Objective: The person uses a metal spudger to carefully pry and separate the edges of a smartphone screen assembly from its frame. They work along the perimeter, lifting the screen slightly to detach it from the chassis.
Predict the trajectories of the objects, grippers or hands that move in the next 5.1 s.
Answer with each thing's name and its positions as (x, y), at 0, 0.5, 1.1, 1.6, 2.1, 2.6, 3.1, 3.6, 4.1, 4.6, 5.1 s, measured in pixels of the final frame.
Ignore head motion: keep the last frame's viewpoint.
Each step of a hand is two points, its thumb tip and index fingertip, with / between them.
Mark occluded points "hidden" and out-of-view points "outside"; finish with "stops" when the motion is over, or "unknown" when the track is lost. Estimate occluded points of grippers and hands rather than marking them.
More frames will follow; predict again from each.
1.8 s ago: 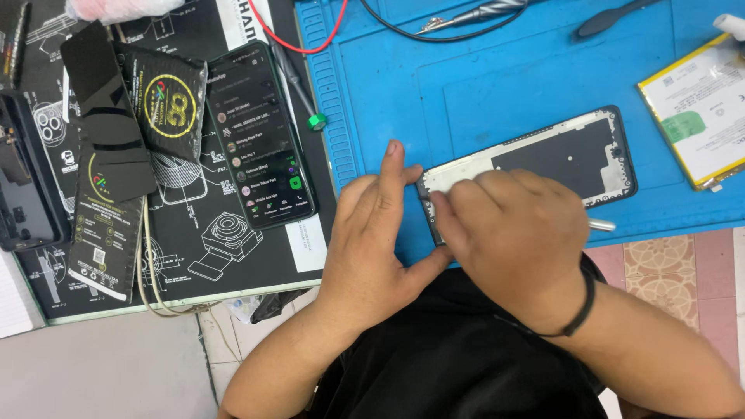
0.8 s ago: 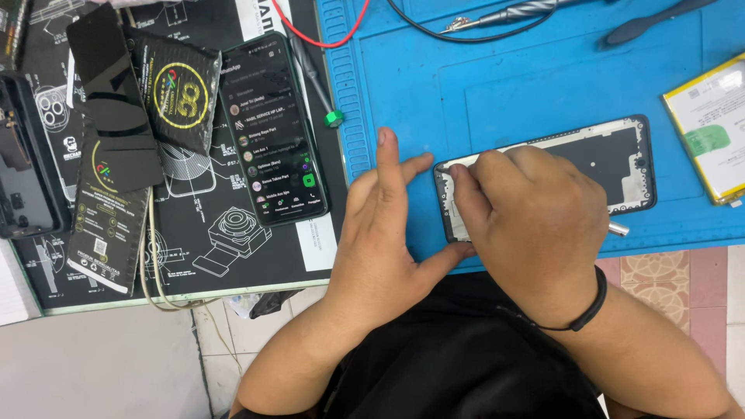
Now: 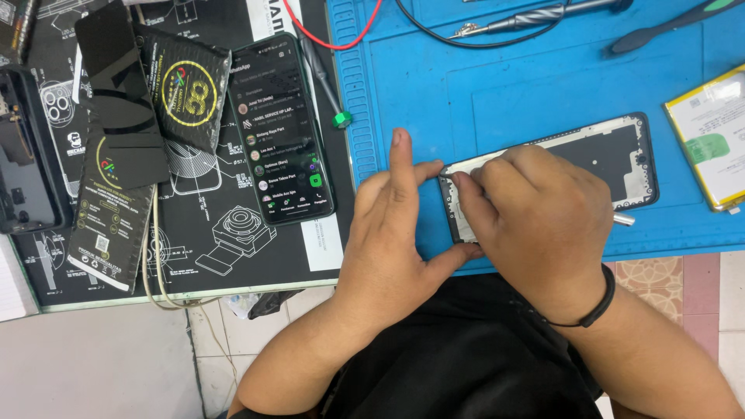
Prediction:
black and silver phone frame: (548, 179) (553, 180) (557, 186) (550, 188) (550, 188) (543, 187) (540, 184) (547, 177) (550, 182) (559, 191) (570, 198)
silver metal spudger: (538, 199) (543, 198) (545, 202) (548, 209) (547, 199) (533, 199) (530, 196) (543, 210) (543, 213) (572, 259) (583, 254)
left hand: (480, 255)/(392, 132) (478, 256)/(418, 153) (486, 261)/(444, 177) (447, 231)/(418, 229) (472, 265)/(412, 187) (476, 255)/(382, 143) (476, 253)/(374, 139) (467, 249)/(389, 136) (468, 252)/(404, 144) (471, 259)/(423, 156) (480, 260)/(442, 163)
right hand: (456, 178)/(489, 193) (462, 177)/(494, 188) (463, 176)/(490, 185) (474, 187)/(502, 192) (466, 185)/(484, 180) (458, 173)/(482, 184) (461, 169)/(485, 185) (458, 187)/(489, 209) (465, 196)/(496, 218) (481, 239)/(510, 255) (498, 254)/(520, 262)

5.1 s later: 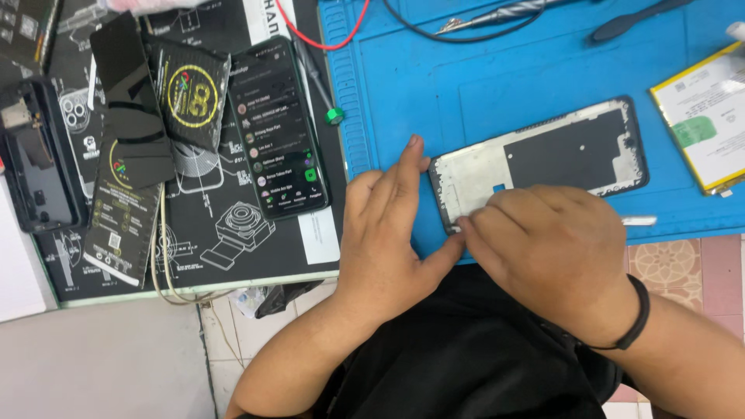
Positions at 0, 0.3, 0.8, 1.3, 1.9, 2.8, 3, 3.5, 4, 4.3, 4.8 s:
black and silver phone frame: (539, 169) (545, 173) (548, 179) (552, 197) (517, 217) (524, 181) (526, 185) (541, 188) (540, 198) (541, 199) (548, 213)
silver metal spudger: (553, 223) (556, 206) (548, 199) (581, 216) (621, 237) (558, 127) (561, 127) (577, 129) (562, 159) (578, 151) (583, 159)
left hand: (458, 236)/(411, 137) (462, 238)/(409, 141) (462, 238)/(405, 139) (454, 255)/(458, 221) (443, 213)/(381, 162) (490, 180)/(402, 75) (489, 183)/(412, 77) (498, 191)/(418, 85) (493, 203)/(423, 98) (504, 200)/(423, 93) (515, 206)/(428, 102)
right hand: (474, 229)/(493, 234) (476, 236)/(502, 231) (460, 218)/(491, 213) (522, 233)/(545, 146) (475, 240)/(569, 198) (480, 116)/(500, 115) (478, 124)/(501, 122) (492, 133)/(515, 132) (481, 157)/(508, 162) (497, 144)/(521, 143) (501, 151)/(525, 151)

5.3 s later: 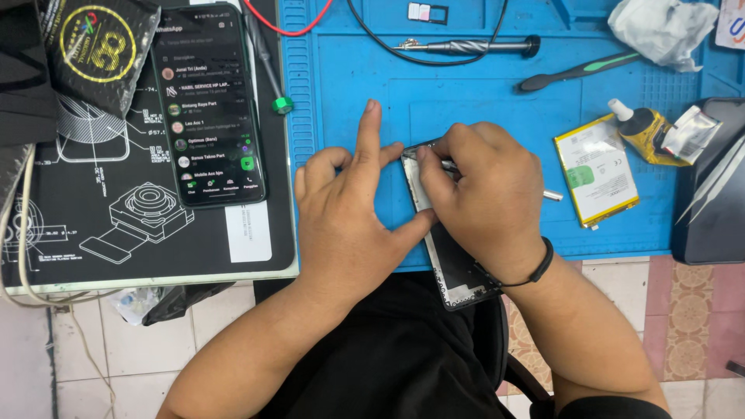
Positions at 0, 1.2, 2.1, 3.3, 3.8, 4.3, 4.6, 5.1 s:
silver metal spudger: (485, 176) (501, 211) (493, 214) (506, 248) (508, 267) (520, 298) (524, 313) (538, 336)
left hand: (427, 214)/(371, 104) (430, 235)/(407, 144) (410, 245)/(407, 186) (417, 256)/(419, 172) (422, 267)/(423, 178) (434, 235)/(421, 177) (437, 235)/(422, 176) (439, 242)/(428, 184)
right hand: (423, 150)/(441, 158) (427, 206)/(457, 213) (425, 197)/(448, 210) (433, 229)/(463, 249) (440, 248)/(465, 264) (445, 276)/(472, 295) (451, 296)/(472, 303) (463, 326)/(487, 335)

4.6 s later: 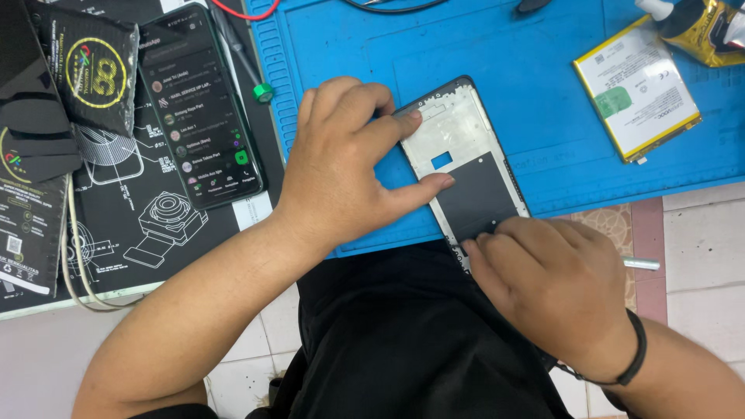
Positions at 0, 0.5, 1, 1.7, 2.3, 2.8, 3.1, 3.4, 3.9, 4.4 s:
black and silver phone frame: (466, 176) (474, 179) (480, 182) (472, 188) (461, 194) (419, 210) (389, 216) (400, 223) (431, 199) (424, 184)
silver metal spudger: (555, 255) (578, 280) (589, 272) (580, 263) (539, 190) (507, 222) (462, 226) (485, 239) (475, 233) (500, 189)
left hand: (443, 182)/(415, 120) (448, 190)/(423, 127) (454, 191)/(427, 130) (440, 177)/(425, 125) (407, 288)/(367, 292) (323, 313)/(281, 222) (366, 344)/(359, 240) (413, 338)/(385, 214) (445, 308)/(417, 201) (451, 294)/(448, 201)
right hand: (469, 247)/(492, 252) (488, 279)/(516, 285) (499, 284)/(524, 286) (509, 261)/(530, 252) (470, 234)/(532, 182) (432, 235)/(404, 187) (400, 244)/(360, 231) (433, 275)/(392, 253) (475, 252)/(434, 206) (513, 158)/(471, 161)

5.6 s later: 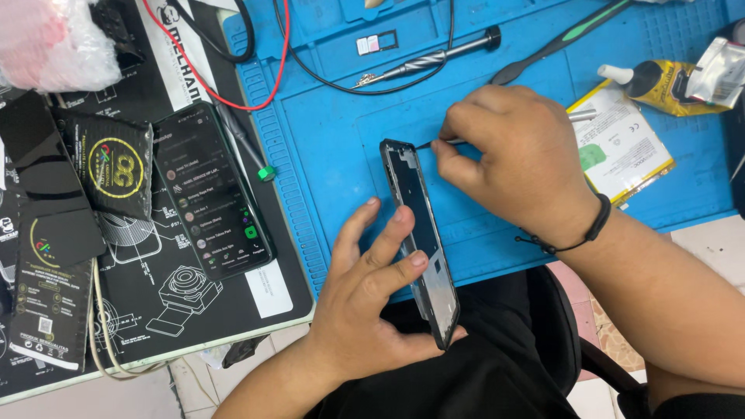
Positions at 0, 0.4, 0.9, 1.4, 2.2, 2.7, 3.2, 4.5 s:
black and silver phone frame: (420, 244) (421, 240) (426, 245) (428, 250) (433, 256) stops
silver metal spudger: (505, 129) (505, 145) (519, 176) (528, 204) (543, 256) (555, 285) (558, 295) (551, 287)
left hand: (459, 338)/(422, 256) (460, 336)/(429, 248) (464, 338)/(435, 255) (466, 343)/(439, 263) (471, 349)/(446, 271) (471, 349)/(450, 271) stops
right hand: (438, 145)/(455, 141) (434, 152)/(455, 150) (444, 180)/(466, 179) (453, 204)/(479, 208) (473, 252)/(496, 260) (479, 276)/(502, 286) (481, 284)/(507, 297) (474, 269)/(503, 289)

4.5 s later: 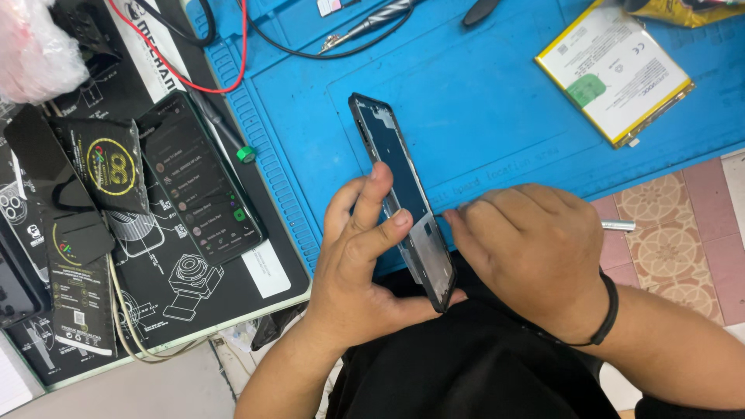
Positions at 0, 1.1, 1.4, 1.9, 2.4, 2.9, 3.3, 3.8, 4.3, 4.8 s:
silver metal spudger: (534, 221) (549, 244) (555, 249) (559, 251) (557, 255) (564, 253) (558, 251) (561, 254) (560, 247) (555, 249)
right hand: (452, 213)/(483, 229) (464, 252)/(487, 252) (469, 251)/(488, 250) (469, 254)/(490, 253) (470, 257)/(491, 260) (471, 260)/(491, 256) (472, 256)/(495, 258) (469, 262)/(489, 260) (475, 257)/(500, 253) (470, 244)/(496, 249)

